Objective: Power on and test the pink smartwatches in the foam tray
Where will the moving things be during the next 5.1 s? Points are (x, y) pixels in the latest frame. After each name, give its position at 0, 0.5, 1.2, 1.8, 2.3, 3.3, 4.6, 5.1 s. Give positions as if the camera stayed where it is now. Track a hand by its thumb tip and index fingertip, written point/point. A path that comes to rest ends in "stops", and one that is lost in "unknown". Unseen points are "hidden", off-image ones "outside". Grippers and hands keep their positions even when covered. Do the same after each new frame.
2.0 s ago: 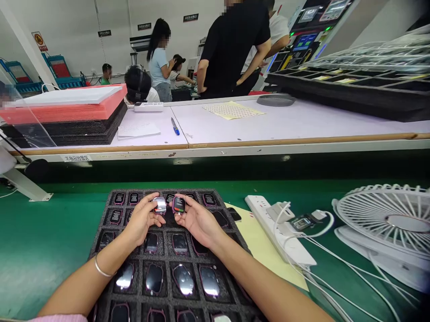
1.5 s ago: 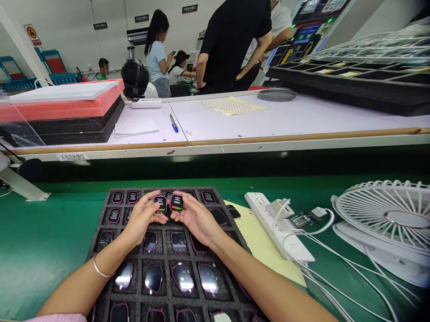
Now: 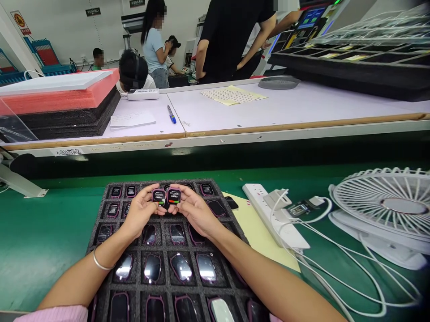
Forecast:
pink smartwatch: (159, 197) (157, 196) (162, 199) (161, 200) (161, 199) outside outside outside
pink smartwatch: (174, 196) (172, 196) (177, 197) (176, 197) (175, 198) outside hidden outside
left hand: (163, 203)/(159, 185) (166, 203)/(158, 186) (164, 201)/(163, 188) (163, 200)/(162, 188) (160, 203)/(160, 187) (165, 29)/outside unknown
right hand: (175, 204)/(171, 187) (173, 203)/(169, 187) (173, 199)/(172, 189) (173, 204)/(171, 189) (175, 200)/(170, 188) (205, 6)/outside unknown

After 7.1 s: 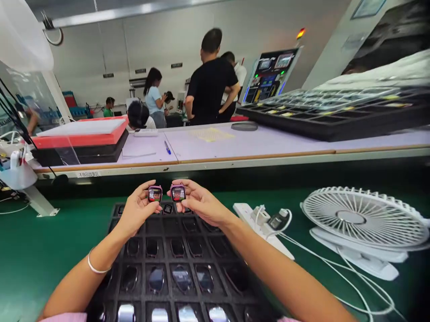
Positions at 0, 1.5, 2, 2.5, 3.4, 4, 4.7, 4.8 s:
pink smartwatch: (155, 193) (158, 218) hidden hidden (157, 226) stops
pink smartwatch: (178, 192) (172, 217) (181, 210) (192, 199) (172, 224) (174, 227) (166, 226) (164, 226)
left hand: (161, 202)/(154, 181) (162, 219)/(158, 209) unknown
right hand: (179, 203)/(172, 184) (171, 219)/(168, 210) unknown

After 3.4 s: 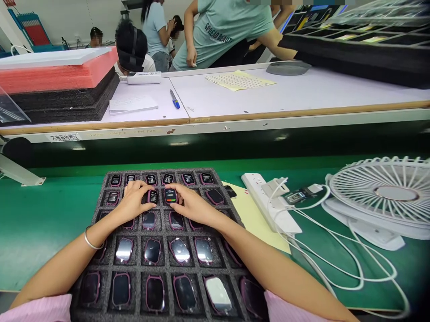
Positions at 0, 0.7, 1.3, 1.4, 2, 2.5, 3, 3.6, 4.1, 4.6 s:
pink smartwatch: (171, 196) (173, 198) (164, 199) (162, 199) (150, 200) hidden hidden hidden hidden hidden
pink smartwatch: hidden hidden (194, 193) (197, 195) (146, 173) (152, 184) (151, 186) stops
pink smartwatch: (215, 195) (215, 195) (214, 193) (214, 195) (169, 188) (163, 191) (165, 189) (166, 189) (168, 190) (169, 190)
left hand: (153, 204)/(154, 190) (152, 201)/(152, 186) (198, 199)/(195, 193) (200, 202)/(197, 195) (159, 172)/(152, 170) (158, 189)/(154, 176) (158, 191)/(154, 177) (158, 191)/(155, 177) (160, 192)/(158, 178) (161, 192)/(159, 178)
right hand: (172, 204)/(163, 188) (173, 205)/(174, 196) (211, 194)/(214, 192) (208, 195)/(210, 193) (173, 184)/(165, 176) (168, 194)/(160, 182) (171, 193)/(161, 181) (172, 195)/(161, 181) (174, 196)/(163, 181) (176, 195)/(163, 182)

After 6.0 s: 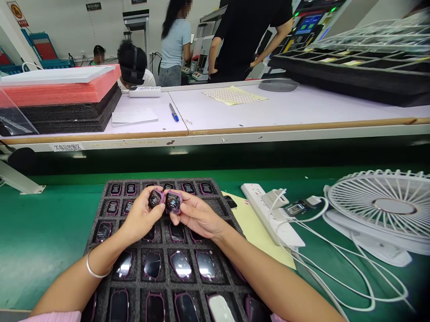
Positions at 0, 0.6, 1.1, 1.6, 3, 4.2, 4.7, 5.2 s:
pink smartwatch: (155, 199) (154, 198) (159, 195) (159, 198) (161, 200) (161, 197) (160, 215) (160, 256)
pink smartwatch: (173, 202) (172, 203) (174, 196) (174, 199) (176, 200) (175, 197) (169, 205) (214, 298)
left hand: (165, 204)/(163, 189) (165, 202)/(162, 190) (161, 195)/(157, 182) (163, 199)/(159, 190) (161, 195)/(160, 191) (166, 202)/(161, 189) unknown
right hand: (180, 206)/(165, 193) (179, 205)/(166, 191) (174, 198)/(170, 187) (173, 201)/(168, 190) (176, 193)/(171, 191) (174, 204)/(171, 190) (166, 216)/(164, 193) outside/(202, 283)

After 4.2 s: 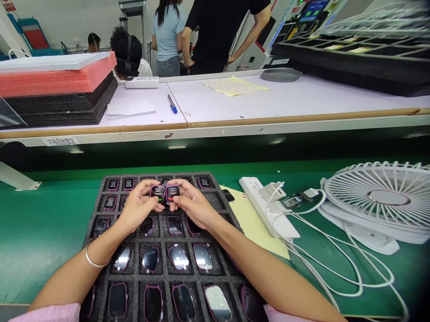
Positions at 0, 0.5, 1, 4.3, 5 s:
pink smartwatch: (158, 192) (157, 211) (156, 253) (136, 191) (155, 190)
pink smartwatch: (173, 192) (166, 200) (211, 294) hidden (172, 193)
right hand: (171, 198)/(168, 185) (163, 211)/(161, 188) outside/(199, 280) unknown

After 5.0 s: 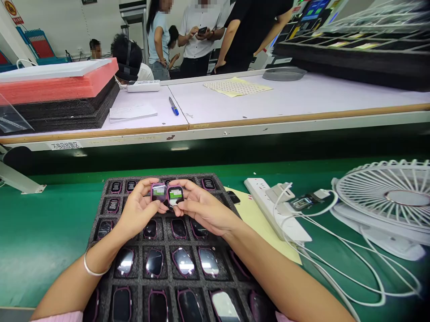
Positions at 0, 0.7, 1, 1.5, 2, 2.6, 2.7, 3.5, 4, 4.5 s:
pink smartwatch: (159, 192) (161, 195) (157, 182) outside hidden (156, 169) (157, 182) (160, 199) stops
pink smartwatch: (175, 195) (177, 195) (176, 182) outside hidden (179, 169) (175, 182) (175, 198) stops
left hand: (164, 201)/(157, 183) (160, 199)/(160, 186) (155, 184)/(157, 168) (150, 21)/outside unknown
right hand: (176, 204)/(171, 186) (175, 204)/(172, 187) (179, 174)/(170, 169) unknown

